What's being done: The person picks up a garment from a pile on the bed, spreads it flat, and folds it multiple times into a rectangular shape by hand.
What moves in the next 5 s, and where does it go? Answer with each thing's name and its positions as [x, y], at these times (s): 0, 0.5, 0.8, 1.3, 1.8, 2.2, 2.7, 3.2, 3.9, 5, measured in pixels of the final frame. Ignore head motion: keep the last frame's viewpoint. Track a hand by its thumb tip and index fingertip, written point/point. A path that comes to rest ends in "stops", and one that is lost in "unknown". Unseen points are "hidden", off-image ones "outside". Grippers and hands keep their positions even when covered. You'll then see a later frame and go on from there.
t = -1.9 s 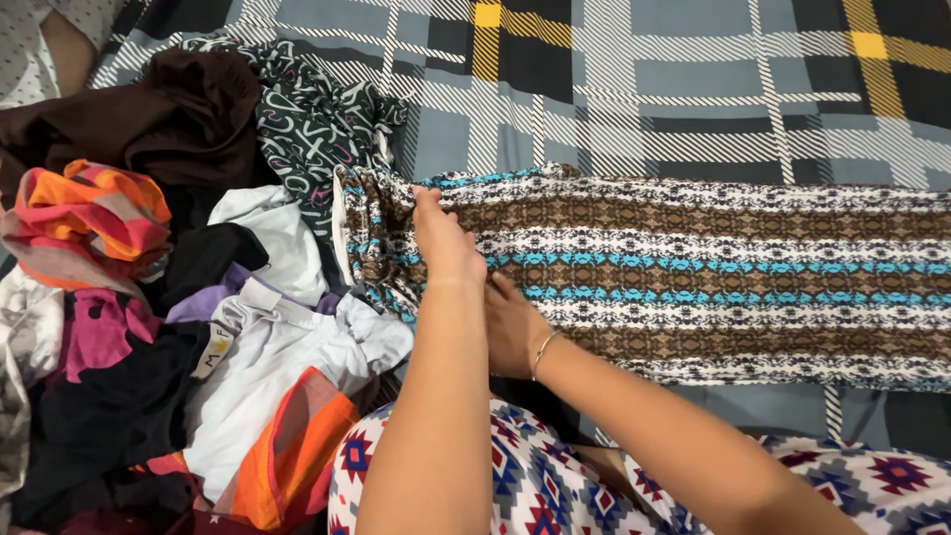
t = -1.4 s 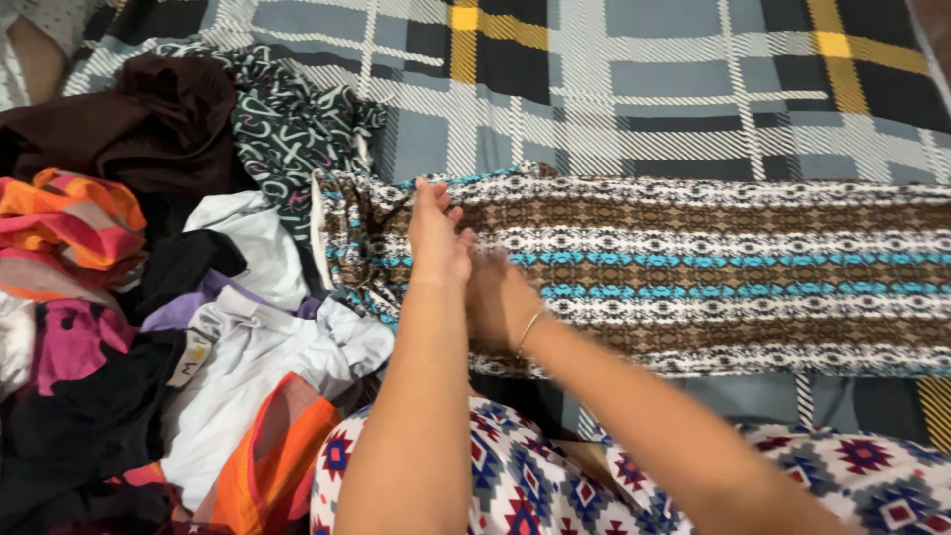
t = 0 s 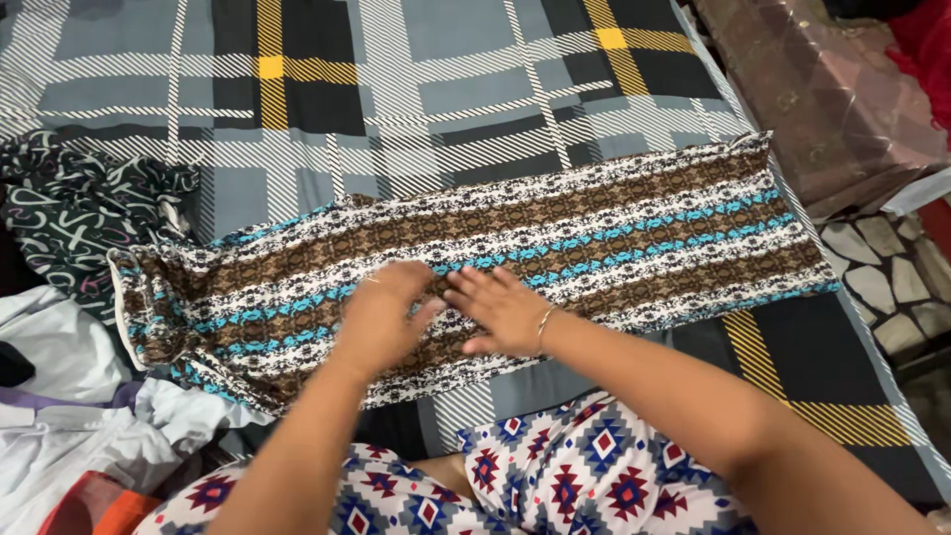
brown, white and turquoise patterned pants: [475, 267] [475, 267] [475, 267] [475, 267] [490, 265] [489, 268] [491, 266] [493, 284] stops
left hand: [437, 307]/[426, 275] [434, 297]/[405, 260] [485, 329]/[456, 278] [509, 372]/[499, 307] [501, 359]/[499, 351] [486, 344]/[489, 312] [482, 348]/[485, 291] [499, 390]/[500, 313] [400, 264]/[346, 235] [406, 279]/[370, 243]
right hand: [464, 345]/[452, 283] [596, 239]/[614, 197] [523, 281]/[537, 234] [685, 219]/[721, 196] [602, 301]/[601, 290] [601, 317]/[596, 305] [583, 346]/[577, 346] [512, 322]/[491, 270] [512, 321]/[505, 260] [515, 316]/[507, 261]

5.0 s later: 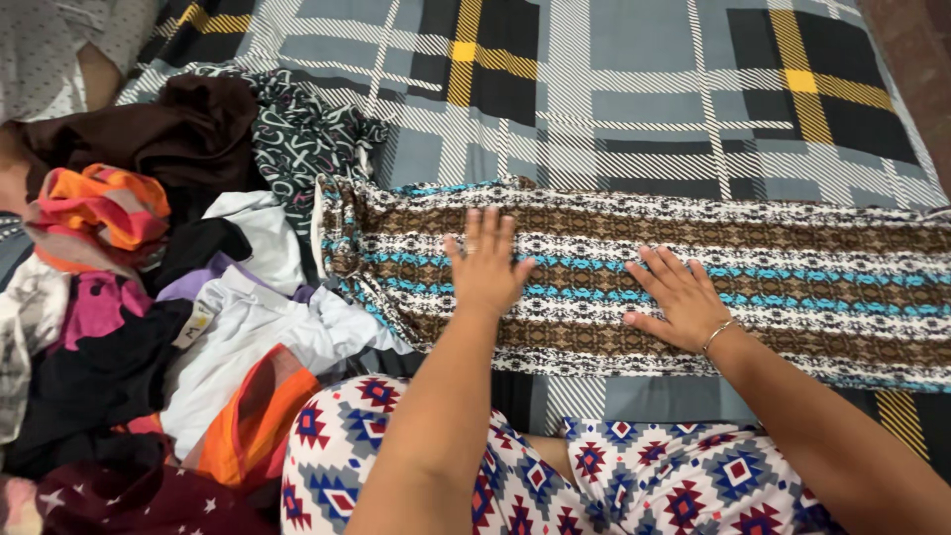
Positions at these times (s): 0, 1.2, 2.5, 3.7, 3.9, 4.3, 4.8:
brown, white and turquoise patterned pants: [632, 282] [632, 282] [733, 276] [763, 281] [753, 278] [790, 292] [791, 278]
left hand: [536, 256]/[508, 218] [530, 258]/[503, 227] [610, 311]/[603, 245] [619, 309]/[595, 265] [613, 299]/[595, 264] [620, 298]/[616, 258] [608, 267]/[614, 243]
right hand: [628, 317]/[630, 264] [609, 293]/[634, 252] [649, 241]/[598, 252] [851, 277]/[893, 245] [883, 271]/[929, 240] [792, 276]/[817, 248] [589, 352]/[599, 338]

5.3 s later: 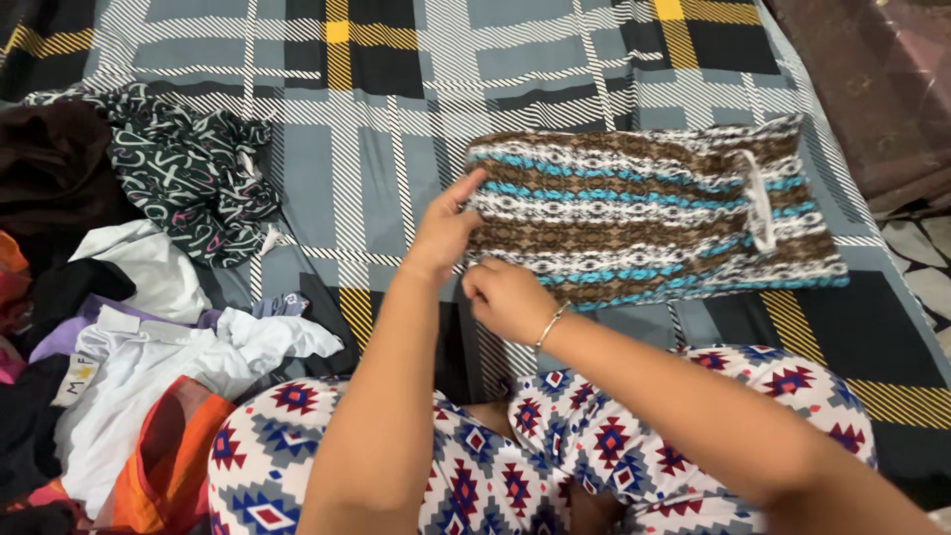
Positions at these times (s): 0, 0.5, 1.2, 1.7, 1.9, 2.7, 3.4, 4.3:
brown, white and turquoise patterned pants: [646, 215] [484, 239] [478, 236] [478, 236] [478, 236] [483, 231] [500, 237] [507, 246]
left hand: [478, 218]/[484, 170] [320, 226]/[312, 188] [456, 236]/[438, 205] [461, 242]/[438, 209] [489, 250]/[462, 209] [485, 244]/[450, 205] [506, 330]/[467, 316] [347, 238]/[324, 243]
right hand: [475, 299]/[473, 295] [462, 263]/[455, 241] [771, 243]/[795, 234] [810, 247]/[835, 252] [825, 245]/[846, 248] [593, 225]/[609, 218] [507, 291]/[502, 234] [511, 306]/[514, 228]

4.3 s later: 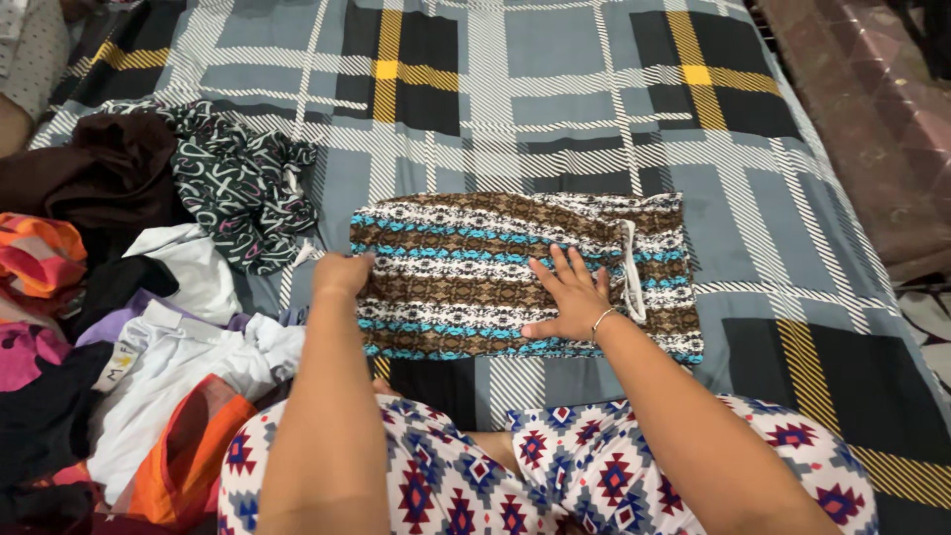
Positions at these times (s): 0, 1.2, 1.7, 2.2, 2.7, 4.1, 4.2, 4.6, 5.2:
brown, white and turquoise patterned pants: [525, 276] [567, 259] [605, 267] [581, 248] [545, 315] [555, 315] stops
left hand: [372, 259]/[349, 261] [547, 349]/[569, 310] [540, 349]/[547, 296] [511, 292]/[521, 268] [470, 274]/[455, 263] [456, 235]/[455, 225] [453, 229]/[452, 226] [444, 211]/[444, 206] [479, 245]/[459, 221]
right hand: [524, 337]/[533, 261] [613, 217]/[606, 221] [638, 271]/[681, 237] [631, 244]/[634, 198] [537, 312]/[535, 275] [605, 217]/[609, 208] [610, 217]/[612, 213] [622, 206]/[624, 201] [588, 266]/[608, 236]

